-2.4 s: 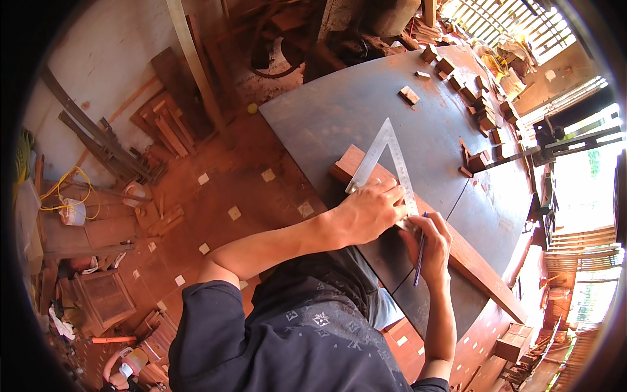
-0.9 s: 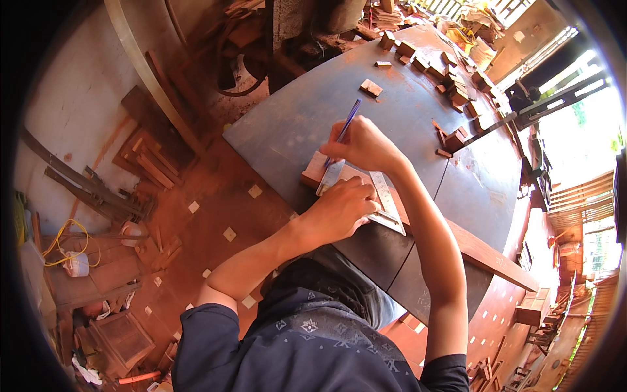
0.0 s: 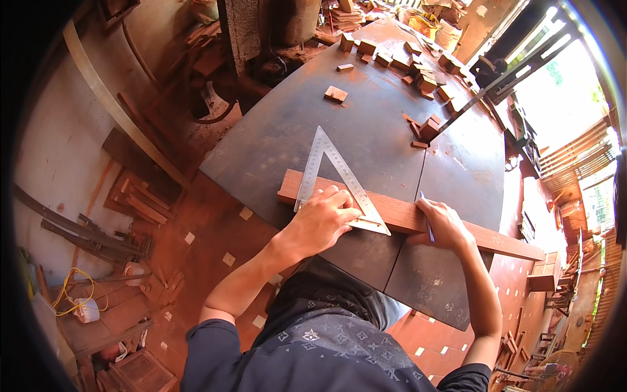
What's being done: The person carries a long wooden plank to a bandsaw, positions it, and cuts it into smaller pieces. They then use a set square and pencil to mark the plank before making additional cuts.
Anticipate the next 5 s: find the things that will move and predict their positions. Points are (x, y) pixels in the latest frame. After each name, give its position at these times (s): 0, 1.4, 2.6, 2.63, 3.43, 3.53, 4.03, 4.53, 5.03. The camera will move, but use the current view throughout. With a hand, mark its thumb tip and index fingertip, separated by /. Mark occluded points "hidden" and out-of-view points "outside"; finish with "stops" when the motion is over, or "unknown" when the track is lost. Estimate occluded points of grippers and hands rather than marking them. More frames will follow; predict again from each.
long wooden plank: (411, 218) (406, 214) (406, 214) (406, 214) (406, 214) (406, 214) (406, 214) (406, 214) (436, 234)
metal triangular set square: (333, 184) (342, 170) (349, 189) (351, 189) (298, 118) (277, 105) (276, 112) (281, 114) (281, 114)
blue pen: (427, 218) (439, 175) (324, 135) (322, 134) (388, 77) (365, 94) (301, 126) stops
left hand: (348, 227)/(358, 215) (354, 214)/(362, 203) (356, 218)/(359, 212) (356, 218)/(359, 212) (313, 149)/(320, 133) (297, 130)/(300, 115) (302, 112)/(295, 115) (286, 145)/(284, 126) (274, 174)/(278, 166)
right hand: (408, 237)/(415, 204) (422, 154)/(408, 156) (312, 163)/(316, 161) (311, 163)/(315, 162) (361, 79)/(353, 85) (345, 107)/(347, 116) (321, 121)/(321, 119) (414, 207)/(422, 196) (489, 253)/(484, 265)

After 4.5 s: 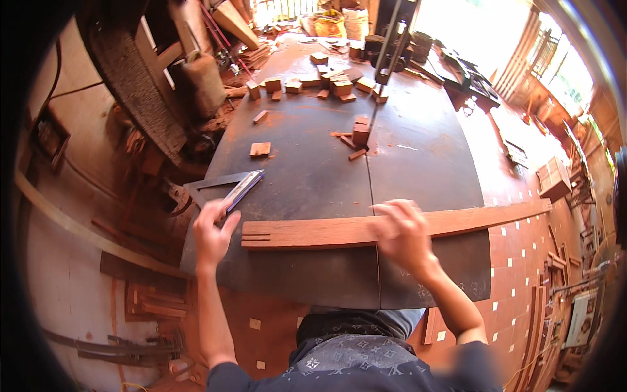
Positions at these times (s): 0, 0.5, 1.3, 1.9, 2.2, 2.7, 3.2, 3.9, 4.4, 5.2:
long wooden plank: (411, 225) (419, 226) (464, 199) (453, 207) (455, 207) (460, 199) (445, 174) (443, 166) stops
small wooden block: (361, 134) (361, 134) (361, 134) (361, 134) (355, 120) (364, 118) stops
small wooden block: (362, 122) (362, 122) (362, 122) (362, 122) (367, 116) (380, 119) stops
thin wooden offcut stick: (358, 154) (358, 154) (358, 154) (355, 154) (338, 125) (339, 120) stops
left hand: (238, 218)/(229, 202) (241, 247)/(240, 240) (359, 203)/(360, 199) (348, 159)/(347, 156) (335, 130)/(334, 128) (360, 197)/(359, 187) (341, 171)/(340, 167) (344, 161)/(341, 161) stops
right hand: (374, 222)/(377, 208) (484, 212)/(487, 223) (508, 188)/(506, 200) (504, 191)/(505, 207) (503, 190)/(502, 205) (507, 191)/(504, 205) (501, 170)/(497, 179) (502, 169)/(496, 167) stops

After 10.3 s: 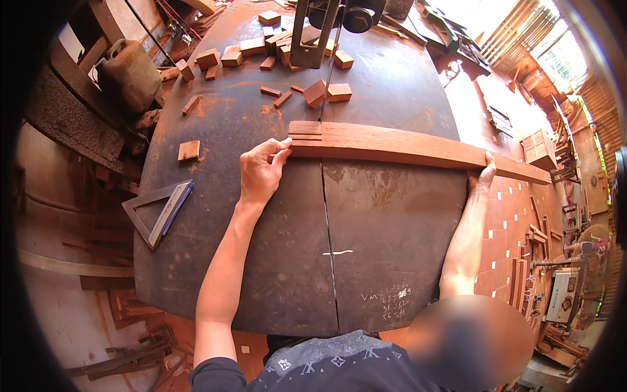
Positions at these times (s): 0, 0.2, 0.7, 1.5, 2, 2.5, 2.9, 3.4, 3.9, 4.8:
left hand: (288, 147)/(285, 147) (286, 148)/(286, 144) (286, 146)/(286, 143) (287, 144)/(286, 143) (287, 145)/(283, 144) (287, 142)/(286, 141) (286, 140)/(286, 138) (286, 142)/(285, 141) (287, 141)/(286, 138) (287, 137)/(286, 133)

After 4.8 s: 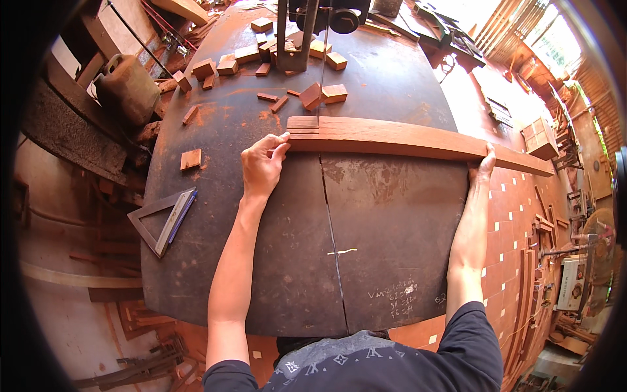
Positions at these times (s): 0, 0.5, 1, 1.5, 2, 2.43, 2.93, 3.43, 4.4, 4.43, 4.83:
left hand: (287, 142)/(286, 137) (287, 141)/(286, 135) (287, 143)/(285, 141) (287, 144)/(285, 142) (288, 139)/(288, 134) (298, 144)/(294, 142) (303, 141)/(299, 140) stops

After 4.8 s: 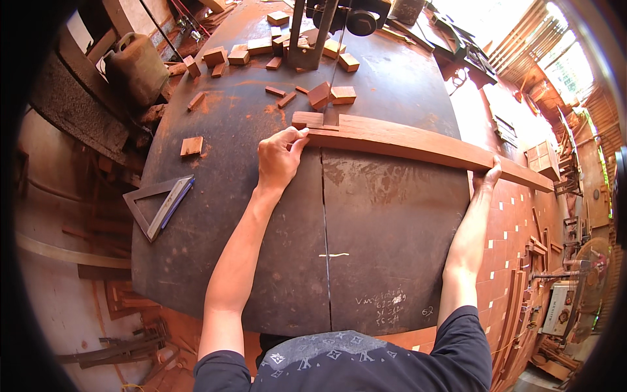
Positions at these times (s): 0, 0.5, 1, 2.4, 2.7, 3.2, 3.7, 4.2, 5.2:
long wooden plank: (431, 147) (437, 147) (435, 149) (440, 158) (479, 172) (592, 167) hidden (94, 360) (366, 199)
left hand: (307, 137)/(303, 134) (309, 133)/(307, 131) (307, 134)/(304, 134) (311, 148)/(306, 150) (326, 179)/(328, 172) (365, 225)/(369, 210) unknown
right hand: (498, 156)/(490, 150) (501, 158)/(492, 151) (500, 158)/(491, 152) (503, 163)/(495, 156) (545, 180)/(533, 164) unknown

